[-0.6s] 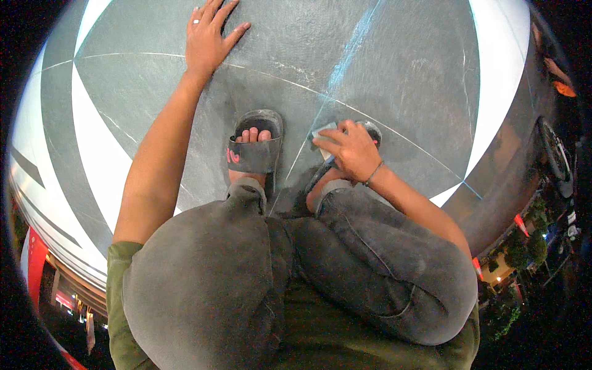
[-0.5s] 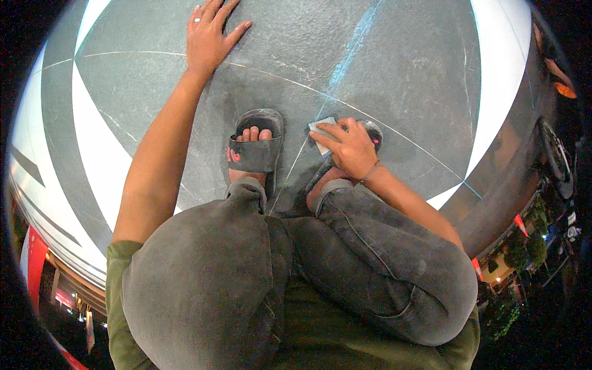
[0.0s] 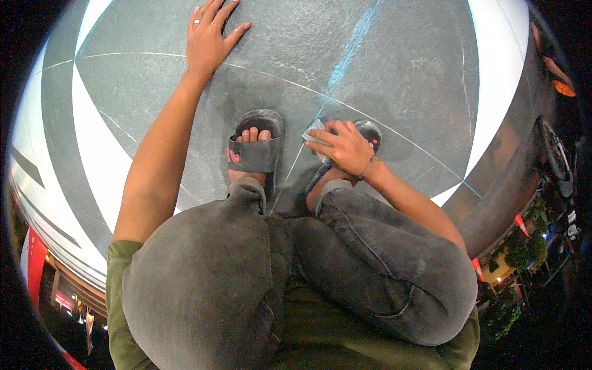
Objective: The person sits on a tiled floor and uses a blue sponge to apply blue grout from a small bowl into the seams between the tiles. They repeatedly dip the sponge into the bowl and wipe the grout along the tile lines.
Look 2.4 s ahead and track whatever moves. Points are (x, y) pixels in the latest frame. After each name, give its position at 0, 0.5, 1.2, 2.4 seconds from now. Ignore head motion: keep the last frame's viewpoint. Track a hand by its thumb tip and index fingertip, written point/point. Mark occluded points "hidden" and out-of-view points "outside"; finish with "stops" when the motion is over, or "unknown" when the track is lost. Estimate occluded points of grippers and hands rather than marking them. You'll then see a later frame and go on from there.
small blue sponge: (315, 136) (319, 138) (320, 132) (312, 167)
right hand: (324, 155)/(310, 145) (324, 151)/(308, 135) (329, 154)/(316, 144) (316, 168)/(298, 163)

